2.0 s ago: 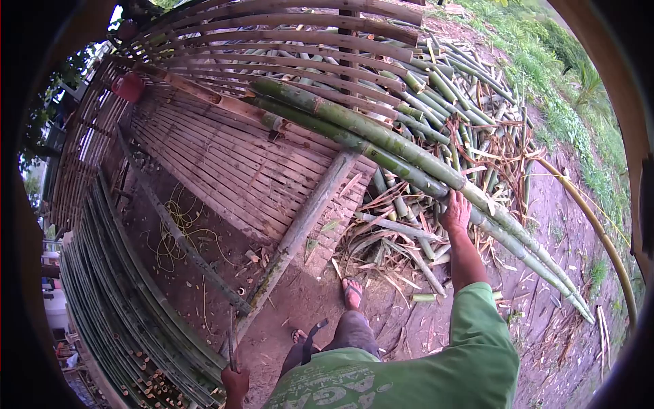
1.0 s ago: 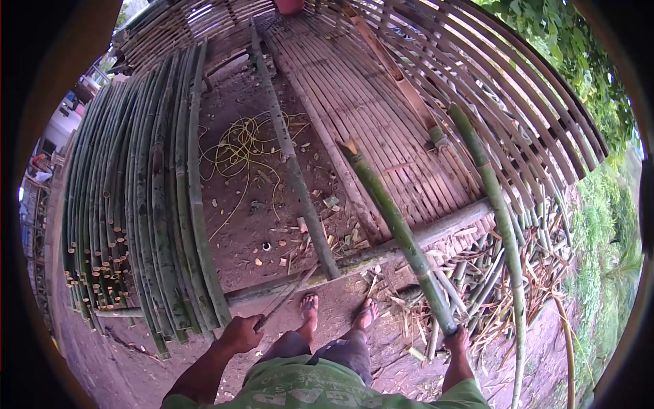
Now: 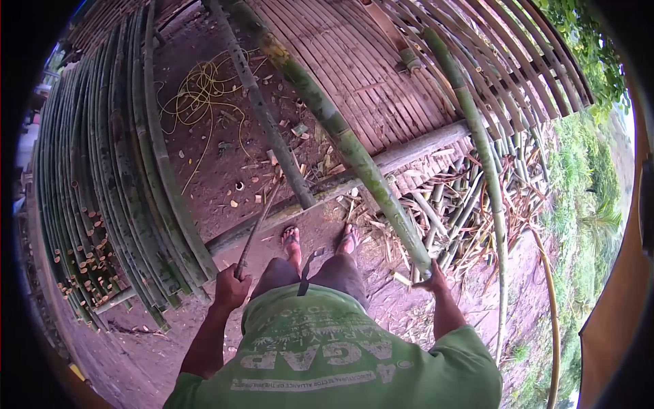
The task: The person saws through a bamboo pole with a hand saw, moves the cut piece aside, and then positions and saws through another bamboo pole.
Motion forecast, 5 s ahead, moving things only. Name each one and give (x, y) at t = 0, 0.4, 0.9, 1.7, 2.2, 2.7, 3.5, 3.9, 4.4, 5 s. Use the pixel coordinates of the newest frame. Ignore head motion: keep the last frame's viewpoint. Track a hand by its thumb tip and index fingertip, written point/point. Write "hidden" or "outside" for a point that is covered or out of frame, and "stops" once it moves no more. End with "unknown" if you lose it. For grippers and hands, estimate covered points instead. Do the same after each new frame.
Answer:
metal hand saw: (255, 229) (277, 220) (276, 214) (280, 205) (239, 214) (201, 225) (291, 222) (318, 210) (301, 240) (306, 274)
thick green bamboo pole: (353, 153) (327, 137) (281, 110) (294, 110) (260, 124) (276, 155) (280, 167) (280, 165) (279, 177) (285, 188)
left hand: (249, 278)/(239, 279) (265, 265)/(257, 264) (267, 266)/(258, 265) (275, 253)/(265, 251) (237, 260)/(226, 257) (196, 295)/(180, 296) (254, 254)/(245, 252) (272, 242)/(266, 242) (259, 275)/(250, 275) (265, 308)/(259, 308)
right hand: (412, 288)/(435, 258) (415, 284)/(426, 269) (389, 285)/(402, 258) (398, 301)/(409, 286) (342, 307)/(360, 291) (328, 281)/(344, 268) (329, 267)/(340, 255) (327, 267)/(338, 257) (331, 295)/(345, 281) (325, 278)/(333, 267)

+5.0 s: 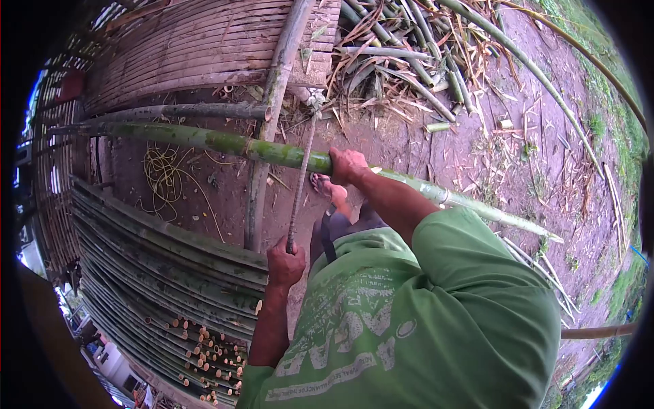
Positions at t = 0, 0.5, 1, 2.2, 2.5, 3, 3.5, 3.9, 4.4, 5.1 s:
metal hand saw: (301, 182) (316, 170) (319, 149) (317, 153) (313, 203) (315, 159) (318, 158) (317, 154) (314, 148) (318, 209)
thick green bamboo pole: (230, 143) (243, 141) (232, 135) (227, 131) (206, 135) (201, 139) (205, 142) (198, 149) (201, 144) (193, 151)
left hand: (297, 245)/(291, 250) (311, 232)/(308, 236) (315, 211)/(311, 215) (314, 212)/(311, 210) (307, 261)/(303, 252) (308, 211)/(305, 201) (318, 217)/(314, 213) (316, 201)/(311, 195) (315, 189)/(313, 187) (322, 273)/(316, 263)

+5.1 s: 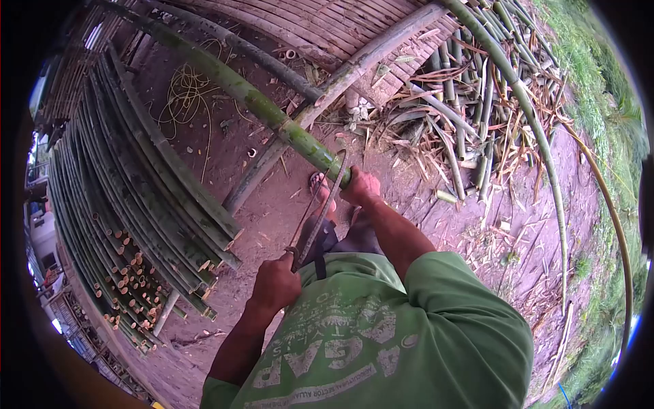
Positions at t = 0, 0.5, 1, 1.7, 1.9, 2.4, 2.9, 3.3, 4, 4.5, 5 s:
metal hand saw: (320, 213) (341, 168) (345, 160) (322, 188) (328, 172) (338, 163) (327, 170) (309, 187) (209, 275) (205, 248) (225, 212)
thick green bamboo pole: (241, 90) (245, 92) (253, 96) (247, 97) (244, 99) (243, 100) (245, 89) (170, 121) stops
slimmer pale green bamboo pole: hidden hidden hidden hidden hidden hidden hidden (419, 175) (391, 219) (307, 147) (286, 144)
left hand: (292, 271)/(290, 260) (306, 211)/(302, 208) (318, 202)/(318, 198) (295, 234)/(295, 228) (300, 213)/(302, 206) (314, 204)/(313, 200) (307, 213)/(306, 206) (261, 248)/(254, 248) (201, 333)/(198, 333) (207, 310)/(199, 315) (228, 274)/(218, 281)
right hand: (345, 191)/(353, 175) (350, 188)/(353, 170) (349, 190)/(351, 172) (347, 190)/(352, 172) (345, 192)/(351, 172) (346, 194)/(353, 175) (349, 197)/(354, 177) (398, 160)/(404, 140) (344, 191)/(350, 169) (347, 194)/(359, 144) (360, 217)/(365, 199)

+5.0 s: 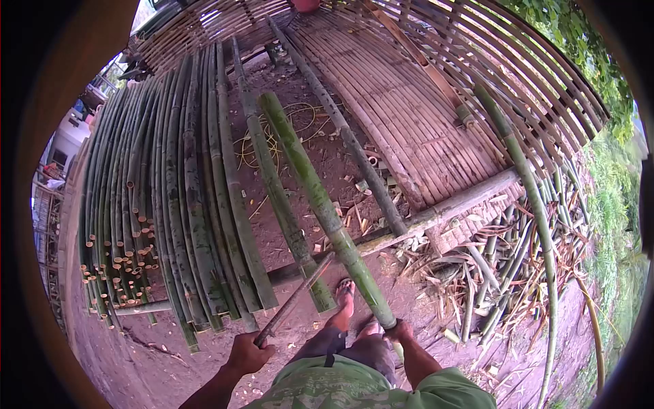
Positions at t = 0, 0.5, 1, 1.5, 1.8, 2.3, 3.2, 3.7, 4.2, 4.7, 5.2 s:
metal hand saw: (294, 298) (317, 262) (302, 257) (308, 263) (320, 243) (332, 251) (343, 237) (369, 259) (371, 265) (382, 282) (400, 276)
slimmer pale green bamboo pole: (345, 248) (344, 203) (336, 160) (322, 149) (332, 167) (332, 167) (332, 167) (342, 174) (349, 176) (352, 192) (355, 190)
left hand: (273, 349)/(260, 349) (304, 312)/(294, 312) (293, 311)/(283, 310) (304, 315)/(292, 315) (319, 281)/(312, 278) (322, 290)/(313, 286) (296, 289)/(277, 284) (321, 289)/(313, 288) (322, 292)/(314, 293) (335, 305)/(333, 305) (353, 301)/(349, 300)
right hand: (384, 337)/(393, 323) (388, 327)/(401, 314) (366, 259)/(379, 249) (354, 237)/(373, 192) (383, 341)/(410, 308) (416, 323)/(440, 307) (389, 253)/(409, 243) (387, 260)/(390, 269) (388, 269)/(398, 272) (397, 294)/(401, 289) (398, 297)/(403, 290)

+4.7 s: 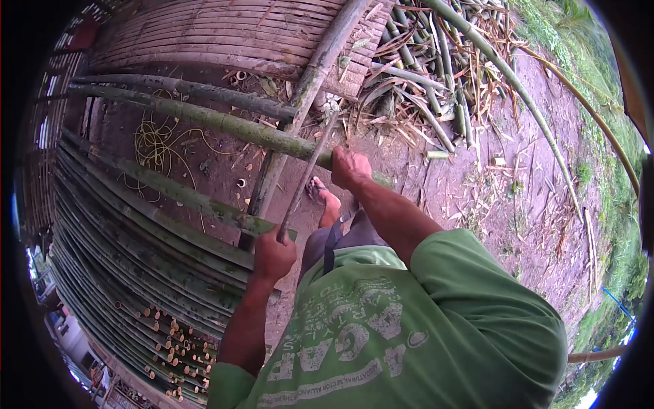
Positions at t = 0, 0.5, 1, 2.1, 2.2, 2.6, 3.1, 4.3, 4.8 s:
metal hand saw: (308, 174) (321, 153) (310, 175) (322, 152) (302, 196) (305, 187) (308, 186) (290, 231) (322, 161)
slimmer pale green bamboo pole: (223, 124) (222, 121) (220, 120) (222, 122) (215, 123) (215, 123) (204, 151) (207, 150) (211, 151)
left hand: (288, 232)/(286, 233) (299, 215)/(296, 216) (289, 240)/(286, 241) (303, 203)/(300, 205) (286, 248)/(284, 246) (284, 255)/(281, 256) (292, 233)/(289, 233) (268, 297)/(263, 301) (303, 212)/(300, 213)
right hand: (340, 167)/(341, 159) (343, 169)/(343, 158) (342, 165)/(343, 155) (342, 176)/(342, 167) (340, 173)/(340, 163) (341, 171)/(340, 162) (327, 207)/(325, 196) (332, 201)/(330, 190) (333, 199)/(331, 184)

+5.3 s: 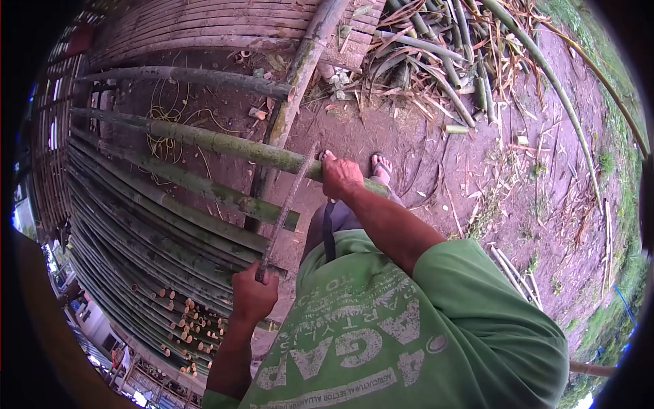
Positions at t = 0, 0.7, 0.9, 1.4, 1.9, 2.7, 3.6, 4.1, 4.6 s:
metal hand saw: (287, 208) (287, 218) (301, 178) (291, 216) (292, 219) (311, 162) (326, 213) (247, 214) (202, 264)
slimmer pale green bamboo pole: (206, 140) (201, 140) (207, 141) (204, 140) (203, 141) (202, 142) (181, 143) (181, 143) (165, 151)
short bamboo piece: hidden (349, 174) (352, 174) (350, 176) (348, 178) (351, 182) (467, 190) hidden hidden
left hand: (272, 270)/(266, 274) (273, 282)/(270, 282) (284, 231)/(283, 230) (278, 277)/(275, 275) (278, 279)/(276, 273) (300, 207)/(297, 208) (304, 272)/(299, 270) (275, 286)/(269, 293) (251, 300)/(250, 312)
right hand: (334, 179)/(333, 169) (334, 179)/(333, 169) (333, 179)/(332, 169) (330, 177)/(331, 167) (330, 180)/(331, 168) (328, 187)/(328, 175) (466, 169)/(467, 166) (373, 13)/outside (278, 205)/(283, 180)

